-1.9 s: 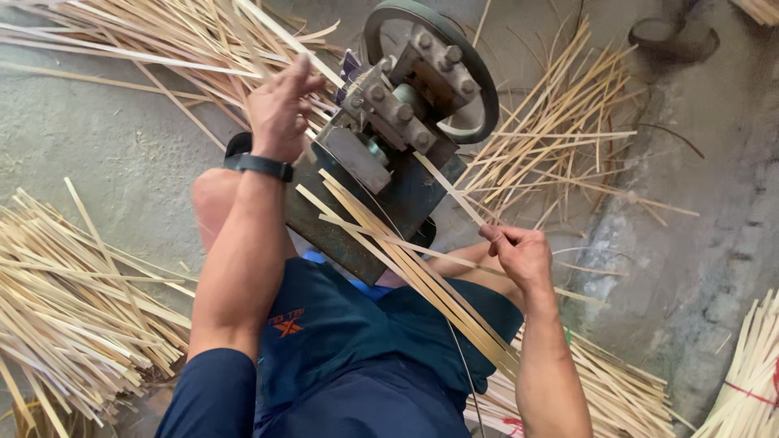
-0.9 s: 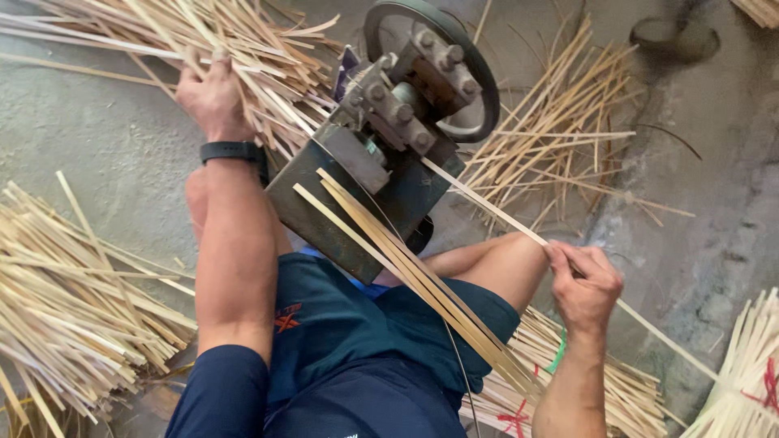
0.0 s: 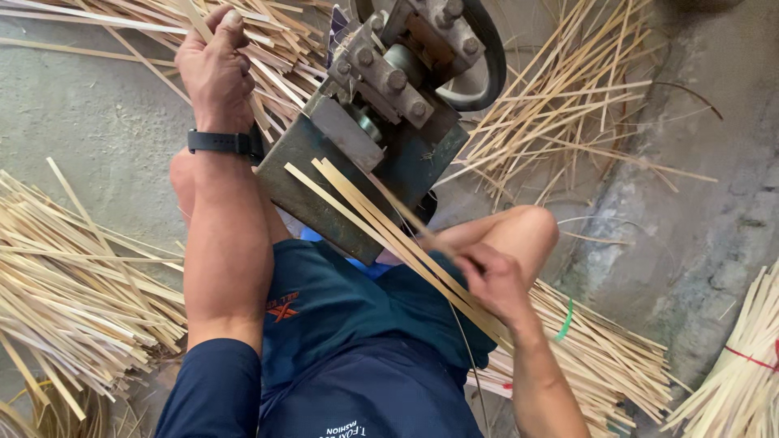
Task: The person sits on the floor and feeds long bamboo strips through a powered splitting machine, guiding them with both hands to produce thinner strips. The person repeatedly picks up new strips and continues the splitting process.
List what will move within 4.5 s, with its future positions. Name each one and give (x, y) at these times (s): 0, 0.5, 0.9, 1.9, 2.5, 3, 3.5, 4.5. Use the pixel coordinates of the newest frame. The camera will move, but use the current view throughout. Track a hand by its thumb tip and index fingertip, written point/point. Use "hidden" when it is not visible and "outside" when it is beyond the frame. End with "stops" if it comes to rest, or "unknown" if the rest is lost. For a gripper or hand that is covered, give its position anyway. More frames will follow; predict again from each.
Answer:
bunch of split bamboo strips: (197, 21) (213, 26) (217, 32) (234, 9) (231, 4) (242, 14) (244, 14) outside
tan bamboo strip: (444, 249) (575, 176) hidden hidden hidden hidden hidden hidden
tan bamboo strip: (416, 252) (416, 252) (425, 248) (551, 249) (418, 136) hidden hidden hidden
pale bamboo strip: hidden hidden (413, 249) (413, 249) (413, 249) (426, 254) (589, 258) (419, 137)
left hand: (232, 13)/(233, 7) (245, 17)/(247, 13) (248, 19)/(251, 27) (272, 16)/(274, 12) (270, 12)/(279, 17) (274, 17)/(283, 24) (278, 23)/(286, 25) (300, 22)/(307, 29)
right hand: (461, 263)/(457, 254) (536, 214)/(543, 198) (442, 260)/(443, 254) (499, 209)/(502, 197) (485, 216)/(488, 208) (445, 270)/(445, 264) (543, 230)/(551, 216) (469, 208)/(462, 221)

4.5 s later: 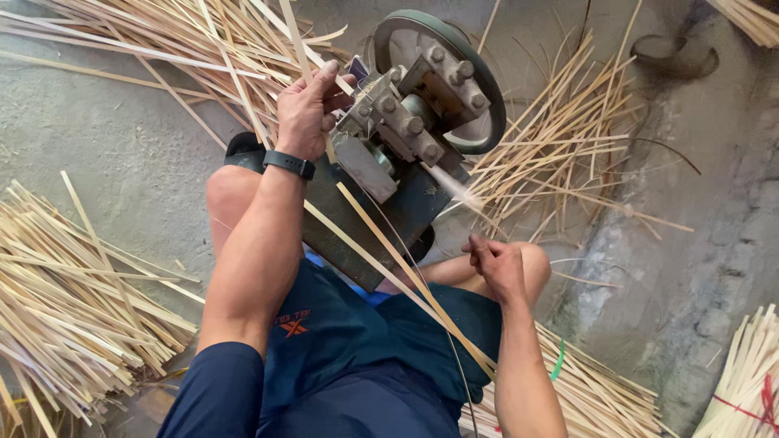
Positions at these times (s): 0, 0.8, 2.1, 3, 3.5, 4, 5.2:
bunch of split bamboo strips: (296, 43) (241, 55) (277, 48) (249, 58) (213, 57) (202, 43) (277, 52)
yellowish bamboo strip: (416, 280) (425, 289) (425, 171) hidden hidden hidden hidden
long bamboo strip: (399, 285) (399, 285) (399, 285) (399, 285) (399, 285) (399, 285) (427, 323)
thin brown bamboo strip: (438, 310) (438, 310) (438, 310) (453, 278) (525, 282) (584, 285) (333, 85)
left hand: (330, 65)/(334, 71) (223, 42)/(254, 40) (318, 63)/(324, 71) (234, 47)/(256, 36) (214, 46)/(240, 40) (214, 40)/(225, 38) (315, 65)/(323, 69)
right hand: (470, 238)/(462, 249) (452, 291)/(454, 285) (489, 244)/(489, 253) (473, 282)/(473, 276) (539, 287)/(543, 293) (578, 278)/(586, 281) (431, 323)/(436, 314)

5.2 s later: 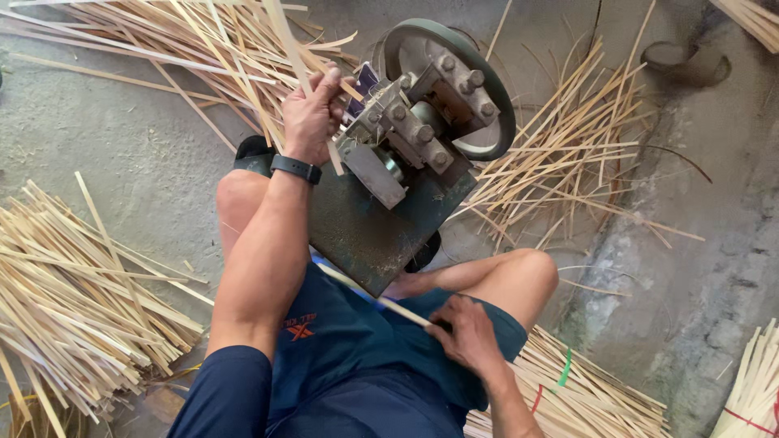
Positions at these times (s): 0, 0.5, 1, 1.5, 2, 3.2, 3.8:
bunch of split bamboo strips: (292, 55) (221, 38) (285, 48) (291, 45) (205, 70) (196, 186) (70, 220)
long bamboo strip: (432, 326) (615, 312) (495, 222) (326, 56) hidden hidden hidden
left hand: (329, 68)/(337, 71) (242, 43)/(262, 35) (322, 52)/(329, 68) (343, 67)/(333, 63) (229, 100)/(234, 83) (270, 263)/(295, 243) (122, 237)/(145, 206)
right hand: (436, 326)/(441, 317) (584, 296)/(587, 284) (508, 244)/(507, 243) (471, 252)/(462, 258) (466, 289)/(466, 280) (596, 231)/(572, 232) (444, 246)/(422, 243)

